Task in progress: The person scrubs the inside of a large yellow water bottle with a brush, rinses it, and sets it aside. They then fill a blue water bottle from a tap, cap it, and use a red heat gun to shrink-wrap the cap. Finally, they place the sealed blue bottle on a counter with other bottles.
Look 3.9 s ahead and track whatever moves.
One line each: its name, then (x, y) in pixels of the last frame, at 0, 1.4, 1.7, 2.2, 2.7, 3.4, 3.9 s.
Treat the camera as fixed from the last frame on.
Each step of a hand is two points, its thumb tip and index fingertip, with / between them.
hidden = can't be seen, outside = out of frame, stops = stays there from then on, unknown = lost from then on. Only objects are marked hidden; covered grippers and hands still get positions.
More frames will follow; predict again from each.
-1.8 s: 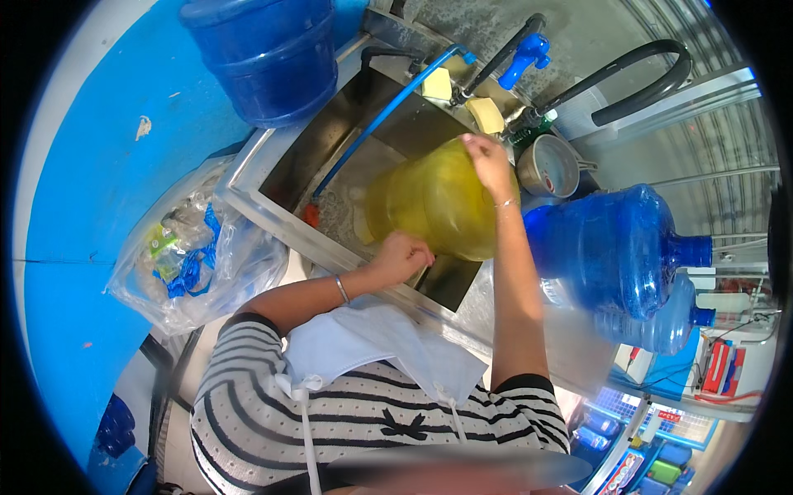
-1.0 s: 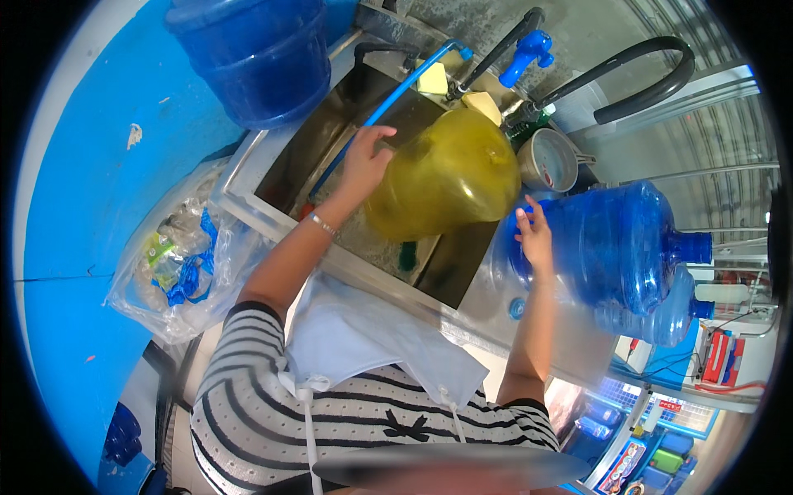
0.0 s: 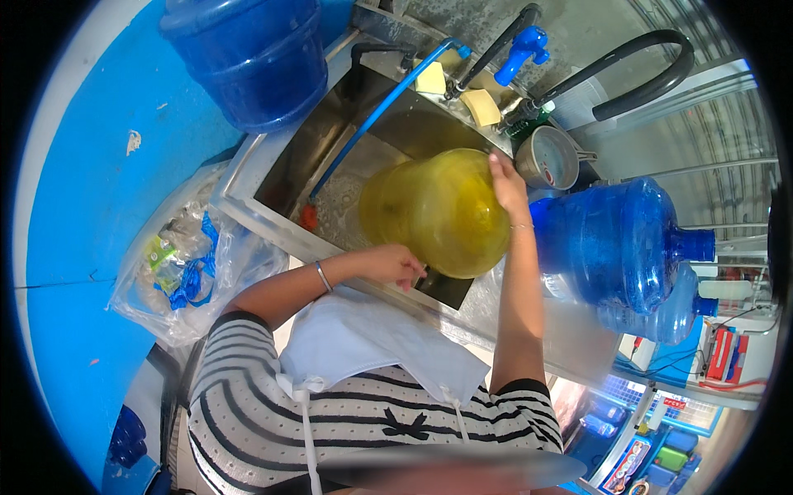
large yellow water bottle: (439, 210) (381, 150) (415, 150) (444, 191) (437, 212) (369, 182) (398, 149)
left hand: (413, 274)/(425, 276) (326, 134)/(324, 113) (383, 118)/(375, 99) (413, 192)/(417, 159) (387, 241)/(395, 240) (330, 163)/(311, 132) (368, 98)/(347, 88)
right hand: (489, 161)/(495, 154) (416, 153)/(442, 119) (469, 147)/(486, 127) (509, 209)/(512, 206) (479, 178)/(479, 152) (446, 242)/(457, 214) (452, 132)/(467, 118)

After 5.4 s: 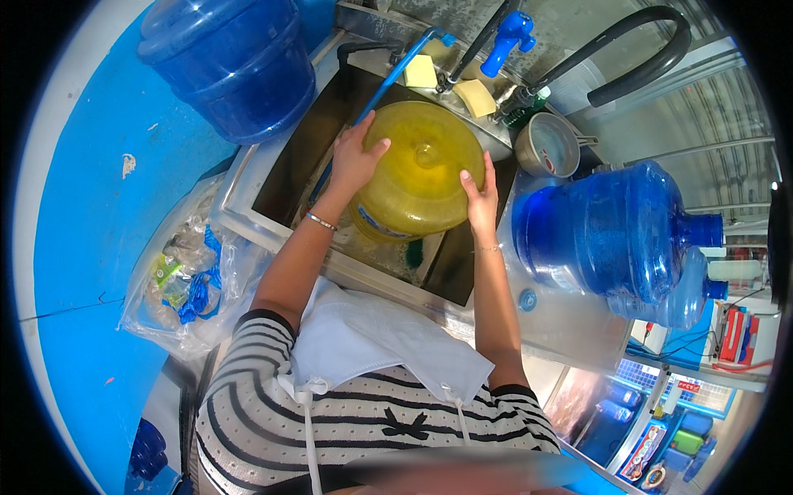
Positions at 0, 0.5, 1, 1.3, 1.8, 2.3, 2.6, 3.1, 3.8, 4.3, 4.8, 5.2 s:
large yellow water bottle: (415, 171) (403, 178) (425, 188) (436, 174) (391, 157) (405, 201) (442, 188) (423, 153) (432, 195) (442, 216) (430, 213) (433, 232)
left hand: (385, 143)/(371, 111) (364, 156)/(354, 122) (395, 164)/(387, 129) (423, 141)/(415, 108) (354, 119)/(347, 97) (364, 189)/(352, 153) (426, 165)/(418, 127) (415, 101)/(395, 81) (409, 235)/(419, 242) (410, 192)/(403, 155) (427, 302)/(437, 292) (388, 175)/(377, 143)
right hand: (462, 172)/(483, 153) (442, 188)/(477, 165) (469, 202)/(497, 180) (489, 184)/(508, 169) (434, 148)/(465, 128) (448, 220)/(481, 190) (491, 207)/(513, 188) (490, 133)/(496, 127) (445, 210)/(456, 223) (505, 246)/(517, 236) (438, 169)/(438, 173) (514, 232)/(514, 228)

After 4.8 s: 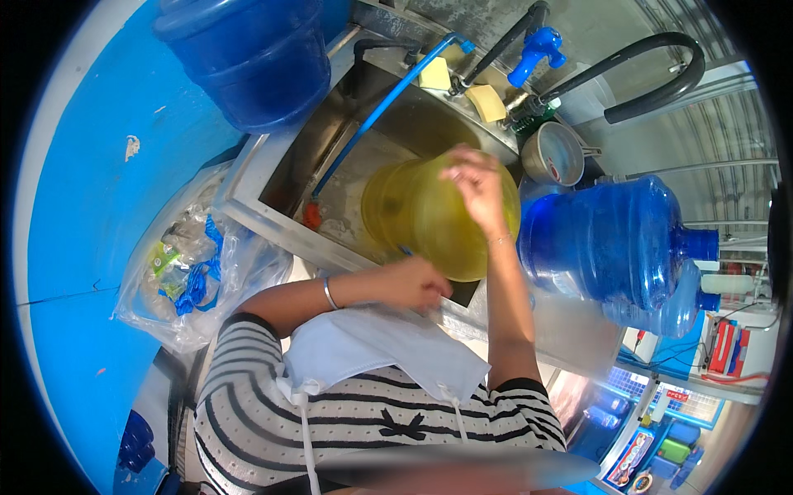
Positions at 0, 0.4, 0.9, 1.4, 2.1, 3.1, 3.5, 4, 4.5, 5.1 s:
large yellow water bottle: (440, 214) (442, 232) (414, 178) (440, 187) (441, 237) (442, 238) (455, 230) (441, 190) (376, 159) (373, 155)
left hand: (434, 302)/(443, 292) (403, 174)/(393, 141) (370, 154)/(351, 157) (412, 168)/(381, 151) (405, 257)/(417, 238) (441, 205)/(452, 180) (417, 178)/(422, 164) (418, 184)/(384, 141) (338, 155)/(326, 125) (346, 161)/(333, 130)
right hand: (451, 171)/(449, 175) (520, 237)/(520, 233) (446, 234)/(477, 204) (502, 208)/(515, 182) (444, 211)/(445, 199) (458, 237)/(455, 221) (420, 318)/(425, 306) (469, 236)/(501, 221) (364, 32)/outside unknown

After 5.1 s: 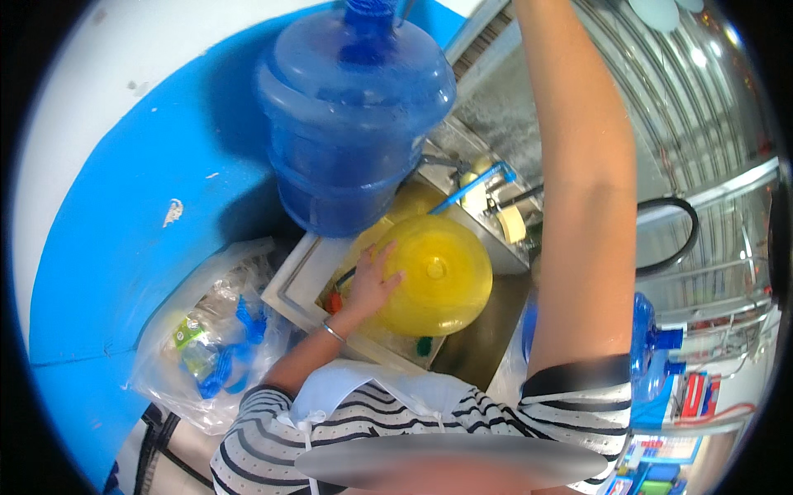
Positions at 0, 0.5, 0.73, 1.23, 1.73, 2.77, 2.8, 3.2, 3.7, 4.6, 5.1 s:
large yellow water bottle: (428, 275) (427, 277) (459, 298) (546, 388) (517, 370) (522, 293) (524, 291) (498, 302) (487, 296) (476, 338) (476, 338)
blue bottle cap: hidden hidden hidden hidden hidden hidden hidden hidden hidden (592, 379) (561, 364)
left hand: (401, 276)/(391, 242) (401, 276)/(387, 234) (445, 307)/(440, 262) (570, 410)/(609, 379) (461, 299)/(462, 307) (435, 287)/(439, 299) (434, 286)/(438, 298) (413, 195)/(432, 209) (504, 271)/(500, 236) (554, 380)/(564, 374) (549, 366)/(556, 357)
right hand: outside (496, 251)/(500, 233) (513, 313)/(526, 293) (608, 417)/(606, 393) (592, 427)/(591, 407) (650, 318)/(645, 291) (653, 317)/(647, 290) (600, 354)/(617, 329) (619, 392)/(623, 384) (587, 308)/(591, 294) (580, 303)/(586, 289)

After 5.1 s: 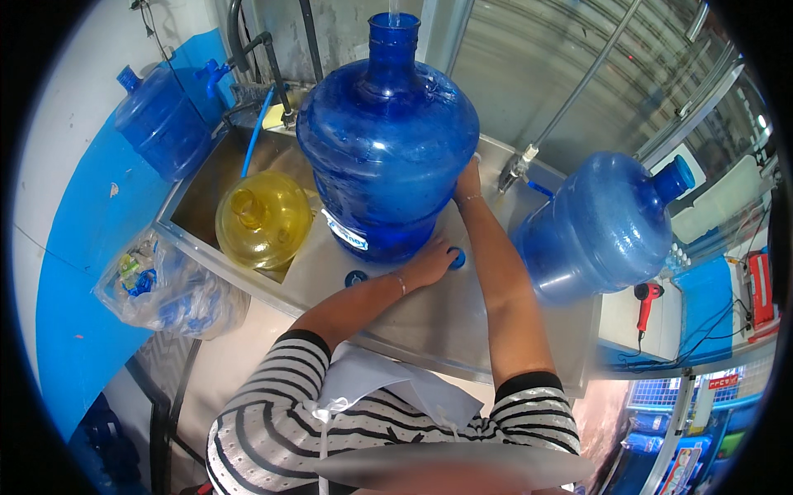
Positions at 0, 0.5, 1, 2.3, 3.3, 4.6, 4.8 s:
dark blue water bottle with white label: (387, 151) (387, 151) (387, 151) (387, 151) (396, 154) (414, 203) (483, 262)
blue bottle cap: (456, 257) (424, 269) (385, 282) (325, 232) hidden hidden hidden
left hand: (444, 267)/(454, 251) (426, 282)/(419, 253) (379, 285)/(394, 275) (323, 229)/(334, 215) (325, 146)/(345, 149) (337, 179)/(355, 184) (394, 209)/(409, 217)
right hand: (441, 164)/(440, 143) (440, 162)/(440, 142) (446, 155)/(447, 143) (450, 173)/(453, 157) (452, 172)/(459, 155) (399, 116)/(458, 98) (530, 206)/(571, 181)

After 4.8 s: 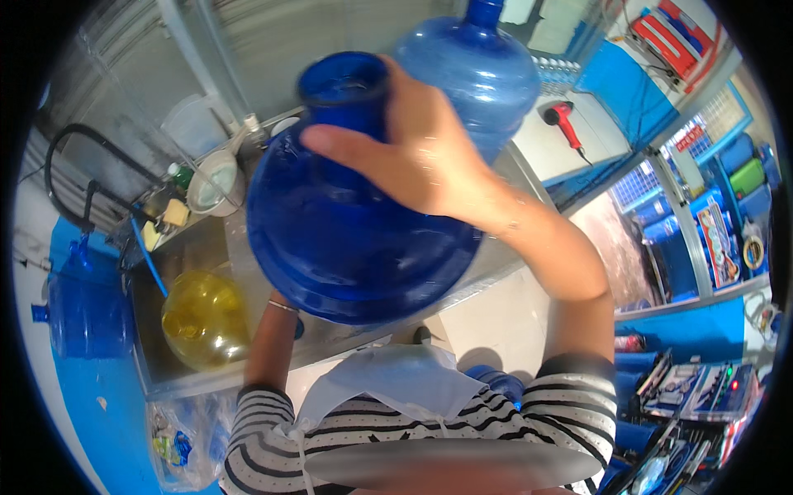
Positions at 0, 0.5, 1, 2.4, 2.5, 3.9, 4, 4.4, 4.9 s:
large yellow water bottle: (206, 321) (206, 321) (206, 321) (226, 219) (231, 213) (232, 191) (232, 191) (232, 191) (235, 184)
dark blue water bottle with white label: (362, 210) (575, 198) stops
blue bottle cap: hidden hidden (285, 227) (334, 197) (339, 194) (652, 108) (652, 107) (653, 118) (649, 168)
left hand: (282, 225)/(301, 219) (488, 196)/(489, 190) (281, 218)/(284, 216) (158, 112)/(135, 116) (168, 103)/(145, 108) (643, 86)/(644, 96) (642, 85)/(643, 92) (550, 127)/(549, 102) (177, 218)/(148, 190)
right hand: (313, 146)/(351, 86) (659, 131)/(627, 119) (406, 196)/(409, 164) (336, 185)/(335, 183) (351, 176)/(345, 177) (650, 83)/(640, 77) (648, 83)/(637, 76) (631, 70)/(643, 61) (306, 134)/(306, 121)

